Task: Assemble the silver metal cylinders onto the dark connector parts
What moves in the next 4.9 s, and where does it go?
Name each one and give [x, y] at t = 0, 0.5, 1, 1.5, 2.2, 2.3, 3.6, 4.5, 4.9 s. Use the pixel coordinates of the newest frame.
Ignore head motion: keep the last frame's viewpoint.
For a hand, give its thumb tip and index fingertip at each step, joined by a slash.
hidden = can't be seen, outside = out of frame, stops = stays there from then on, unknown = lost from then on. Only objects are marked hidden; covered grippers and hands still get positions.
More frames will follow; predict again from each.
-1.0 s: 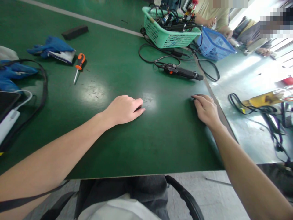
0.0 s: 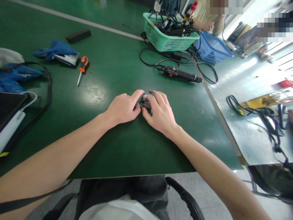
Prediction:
small silver cylinder with dark end: [146, 105] [153, 107] [155, 114] stops
dark plier-like piece: [137, 105] [140, 107] [140, 107] [140, 112] stops
left hand: [137, 105]/[142, 95] [139, 107]/[147, 97] [140, 107]/[147, 97] [143, 113]/[142, 111] stops
right hand: [144, 108]/[144, 100] [149, 109]/[147, 106] [149, 117]/[149, 112] [148, 117]/[147, 111] [149, 116]/[148, 112] [149, 115]/[148, 111] [150, 115]/[146, 110] [150, 116]/[148, 112] [151, 116]/[149, 112]

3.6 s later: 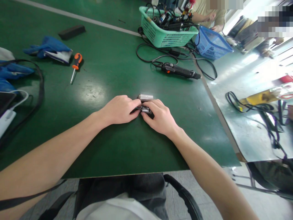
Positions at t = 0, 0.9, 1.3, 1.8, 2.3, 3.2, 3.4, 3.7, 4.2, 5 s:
large silver metal cylinder: [146, 98] [146, 98] [146, 98] [146, 98] [146, 98] [146, 98] [146, 98] [146, 98] [146, 98] [146, 106]
small silver cylinder with dark end: [146, 110] [147, 111] [147, 111] [147, 111] [148, 111] [189, 106] [194, 106] [202, 105] [199, 101] [202, 101]
left hand: [139, 110]/[136, 110] [139, 111]/[135, 111] [138, 111]/[135, 110] [138, 110]/[135, 110] [138, 111]/[136, 111] [142, 117]/[135, 112] [142, 117]/[134, 112] [141, 115]/[135, 112] [140, 112]/[135, 111] [138, 108]/[139, 103]
right hand: [144, 113]/[141, 108] [145, 113]/[143, 109] [146, 114]/[143, 109] [146, 114]/[144, 109] [146, 114]/[143, 109] [151, 118]/[143, 116] [173, 113]/[167, 109] [197, 104]/[192, 101] [191, 102]/[191, 89] [148, 111]/[145, 105]

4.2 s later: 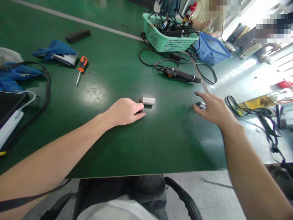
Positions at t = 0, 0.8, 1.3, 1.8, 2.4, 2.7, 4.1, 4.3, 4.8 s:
large silver metal cylinder: [148, 101] [150, 109] [151, 110] stops
left hand: [144, 114]/[138, 113] [142, 110]/[142, 105] [142, 112]/[141, 109] stops
right hand: [192, 106]/[192, 93] [151, 114]/[148, 107] [150, 114]/[148, 106] [149, 115]/[145, 108] [149, 115]/[145, 110] [149, 115]/[145, 110] [149, 114]/[147, 107] stops

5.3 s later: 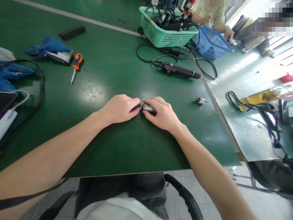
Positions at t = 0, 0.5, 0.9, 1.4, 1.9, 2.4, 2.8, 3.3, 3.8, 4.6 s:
large silver metal cylinder: [149, 108] hidden hidden hidden hidden [145, 96] [147, 98] stops
small silver cylinder with dark end: [201, 101] [201, 101] hidden hidden hidden [143, 102] [146, 105] [147, 110] stops
dark plier-like piece: [136, 107] [136, 108] [135, 107] [135, 107] [133, 101] [134, 102] [136, 103] [136, 104] [136, 111] [136, 110]
left hand: [139, 108]/[136, 108] [142, 111]/[134, 109] [141, 110]/[134, 110] [141, 109]/[133, 110] [133, 101]/[135, 99] [133, 102]/[138, 95] [137, 102]/[142, 96] [136, 103]/[141, 94] [138, 113]/[137, 111] [139, 112]/[136, 111]
right hand: [145, 111]/[143, 104] [147, 109]/[140, 107] [176, 88]/[172, 85] [193, 98]/[189, 94] [144, 102]/[139, 99] [141, 106]/[140, 95] [146, 110]/[144, 105] [145, 114]/[144, 111] stops

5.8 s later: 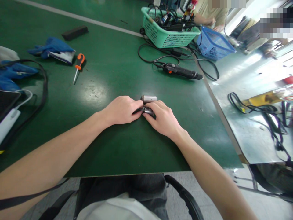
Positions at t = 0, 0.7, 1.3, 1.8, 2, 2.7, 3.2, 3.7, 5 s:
small silver cylinder with dark end: [148, 111] [148, 110] [148, 110] [149, 110] [149, 110] [149, 110] [149, 110] [149, 110] [198, 105]
right hand: [145, 114]/[143, 109] [146, 114]/[144, 110] [146, 113]/[145, 110] [147, 113]/[145, 109] [147, 113]/[145, 109] [147, 113]/[146, 110] [148, 113]/[146, 109] [148, 114]/[146, 109] [192, 104]/[188, 101]

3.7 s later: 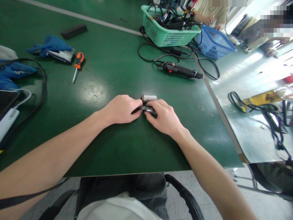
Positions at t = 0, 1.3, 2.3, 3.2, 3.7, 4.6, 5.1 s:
large silver metal cylinder: [150, 98] [150, 98] [147, 99] [148, 106] stops
small silver cylinder with dark end: [149, 109] [199, 104] [198, 100] stops
dark plier-like piece: [137, 109] [137, 109] [135, 103] [137, 105] stops
left hand: [140, 111]/[137, 110] [142, 112]/[137, 109] [137, 104]/[138, 100] [138, 106]/[137, 104] stops
right hand: [148, 113]/[146, 109] [192, 103]/[188, 100] [147, 105]/[143, 94] [144, 110]/[141, 102] stops

